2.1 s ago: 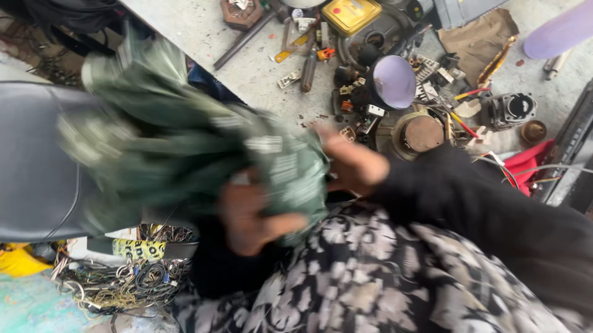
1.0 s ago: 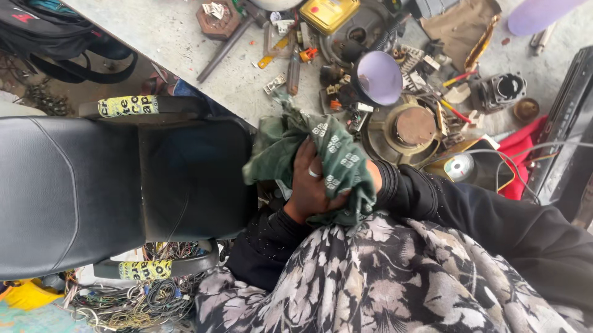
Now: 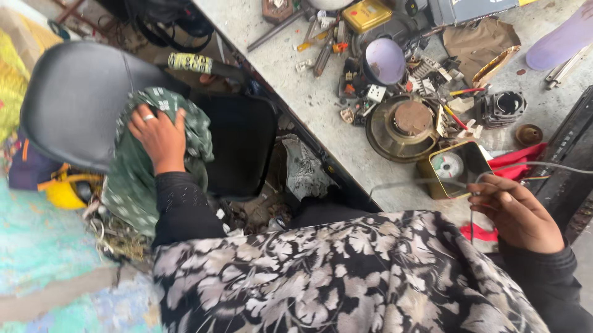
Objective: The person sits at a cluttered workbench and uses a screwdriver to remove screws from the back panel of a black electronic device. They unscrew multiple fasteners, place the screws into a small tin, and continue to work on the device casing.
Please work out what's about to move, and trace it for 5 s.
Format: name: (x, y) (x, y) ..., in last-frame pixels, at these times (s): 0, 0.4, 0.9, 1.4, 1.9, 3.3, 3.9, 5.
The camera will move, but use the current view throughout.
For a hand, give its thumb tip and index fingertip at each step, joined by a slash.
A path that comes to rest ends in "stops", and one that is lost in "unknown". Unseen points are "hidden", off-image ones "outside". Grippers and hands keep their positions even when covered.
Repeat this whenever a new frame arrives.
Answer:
green patterned cloth: (153, 157) (175, 201) stops
long yellow-shafted screwdriver with dark green handle: hidden hidden hidden hidden hidden outside hidden (209, 2)
small green-handled screwdriver: hidden hidden hidden hidden outside (463, 210) (469, 227) (459, 238)
left hand: (184, 114)/(163, 115) (247, 55)/(239, 50) (286, 12)/(280, 8) (293, 19)/outside outside outside outside (264, 14)/(269, 9)
right hand: (508, 197)/(487, 177) (499, 203)/(488, 186) (489, 234)/(485, 228) (490, 239)/(488, 230) (482, 232)/(480, 224) (497, 210)/(490, 210) (486, 216)/(480, 215) (466, 219)/(463, 219)

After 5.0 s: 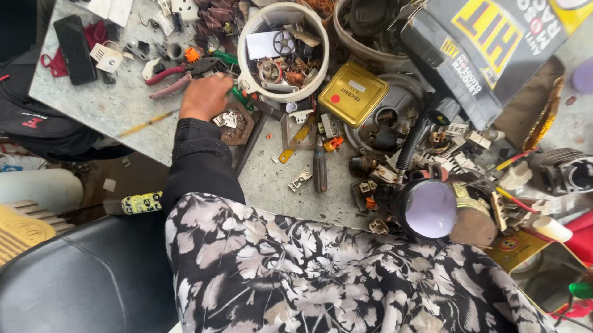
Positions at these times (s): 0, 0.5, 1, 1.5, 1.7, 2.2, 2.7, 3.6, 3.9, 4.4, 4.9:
long yellow-shafted screwdriver with dark green handle: (159, 118) (165, 124) (161, 97) (267, 145) (329, 173) (592, 294) outside outside outside outside outside
translucent green screwdriver with short yellow shaft: (222, 57) (224, 56) (217, 15) (415, 162) outside outside outside outside stops
small green-handled screwdriver: (582, 290) (577, 301) (572, 313) (479, 240) (485, 229) hidden hidden (432, 191) stops
left hand: (227, 96)/(229, 88) (219, 66)/(214, 54) (202, 30)/(196, 10) unknown
right hand: (565, 245)/(559, 243) (566, 244)/(561, 241) outside (481, 259)/(497, 232) (493, 249)/(520, 223) (592, 316)/outside outside outside outside outside outside

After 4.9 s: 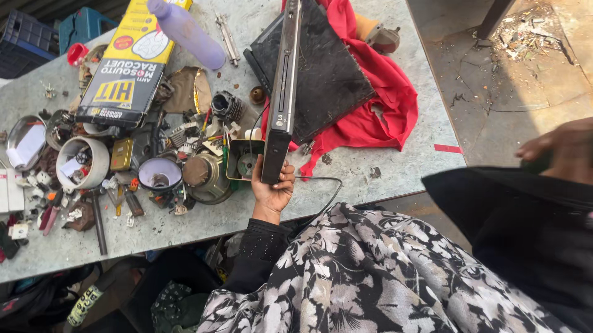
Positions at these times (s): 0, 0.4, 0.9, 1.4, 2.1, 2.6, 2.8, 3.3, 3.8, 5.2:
black DVD player with cord: (284, 88) (279, 88) (270, 85) (303, 88) (306, 71) (284, 82) (291, 83) (277, 103) (187, 121) (187, 121)
long yellow-shafted screwdriver with dark green handle: (421, 122) (375, 97) (321, 107) (344, 104) (399, 107) (398, 149) (383, 154) (344, 142) (225, 165) (189, 199)
translucent green screwdriver with short yellow shaft: (215, 158) (215, 158) (215, 158) (215, 158) (215, 158) (215, 158) (215, 158) (215, 158) (215, 158) (104, 171)
left hand: (259, 154)/(284, 164) (255, 150)/(280, 158) (256, 139)/(284, 134) (304, 154)/(274, 120) (287, 102)/(301, 104) (283, 115)/(295, 116) (289, 120)/(301, 121) (316, 131)/(305, 132) (246, 184)/(246, 176) (183, 155)/(180, 156)
right hand: (519, 136)/(502, 143) (383, 155)/(387, 141) (358, 172)/(356, 154) (354, 170)/(353, 157) (399, 165)/(400, 144) (419, 206)/(418, 183) (417, 210)/(417, 185) (406, 183)/(401, 161) (298, 183)/(287, 162) (270, 189)/(264, 170)

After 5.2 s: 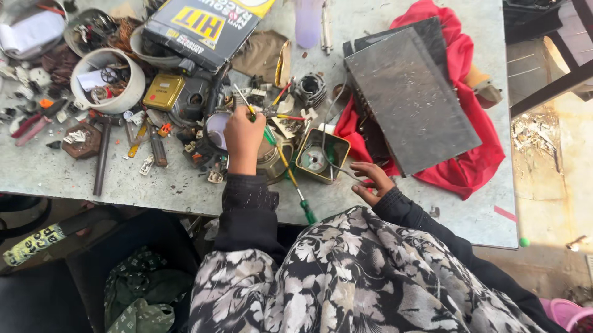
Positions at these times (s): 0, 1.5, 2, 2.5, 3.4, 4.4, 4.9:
black DVD player with cord: (410, 100) (431, 119) (575, 105) outside (544, 201) (588, 194) (577, 191)
translucent green screwdriver with short yellow shaft: (255, 116) (435, 182) (481, 139) (528, 189) hidden outside outside
left hand: (265, 116)/(257, 115) (324, 192)/(315, 170) (434, 135)/(458, 106) (435, 204)/(439, 175) (420, 189)/(439, 156) (504, 196)/(512, 160) (507, 194)/(512, 159)
right hand: (354, 189)/(353, 166) (438, 153)/(434, 159) (480, 151)/(491, 122) (541, 189)/(542, 166) outside outside outside

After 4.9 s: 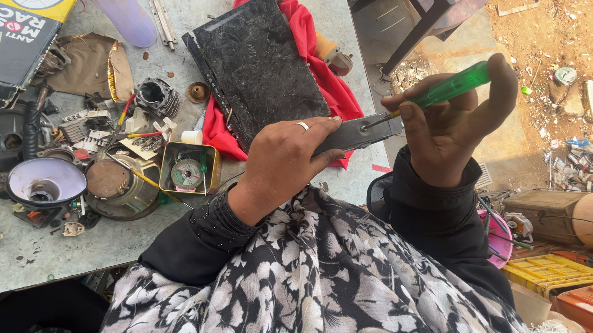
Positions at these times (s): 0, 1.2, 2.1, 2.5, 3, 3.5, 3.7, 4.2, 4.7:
black DVD player with cord: (341, 137) (322, 132) (319, 134) (322, 147) (320, 140) (315, 140) (313, 139) (315, 142) (320, 135)
translucent green screwdriver with short yellow shaft: (434, 95) (387, 96) (376, 108) (374, 97) (373, 103) (372, 102) (371, 100) (376, 97) (372, 90)
left hand: (341, 156)/(335, 123) (369, 118)/(372, 98) (369, 115)/(357, 110) (372, 119)/(367, 111) (369, 124)/(366, 112) (368, 123)/(367, 113) (368, 122)/(364, 113) (371, 122)/(364, 115) (367, 118)/(365, 109)
right hand: (405, 108)/(495, 70) (389, 91)/(421, 72) (408, 53)/(394, 99) outside/(412, 56) (413, 28)/(387, 57) (455, 13)/(417, 50) (456, 21)/(426, 49) (481, 21)/(438, 46) (390, 13)/(381, 21)

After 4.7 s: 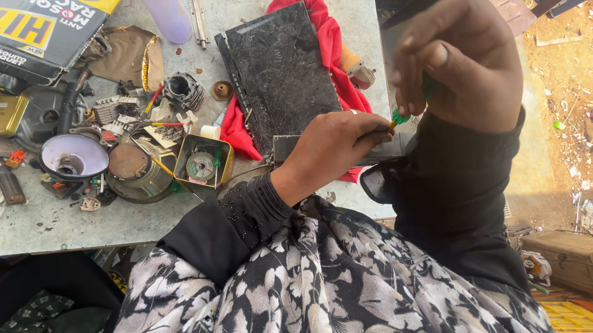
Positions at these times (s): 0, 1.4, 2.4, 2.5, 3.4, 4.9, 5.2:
black DVD player with cord: (338, 148) (320, 156) (322, 146) (322, 143) (323, 149) (315, 148) (316, 149)
left hand: (389, 137)/(388, 127) (402, 160)/(411, 128) (399, 139)/(403, 112) (396, 134)/(399, 111) (400, 140)/(407, 117) (393, 142)/(397, 121) (393, 146)/(396, 122)
right hand: (431, 41)/(420, 47) (521, 84)/(477, 96) (517, 47)/(474, 62) (505, 49)/(463, 66) (463, 68)/(458, 70) (458, 101)/(458, 106) (465, 114)/(461, 130)

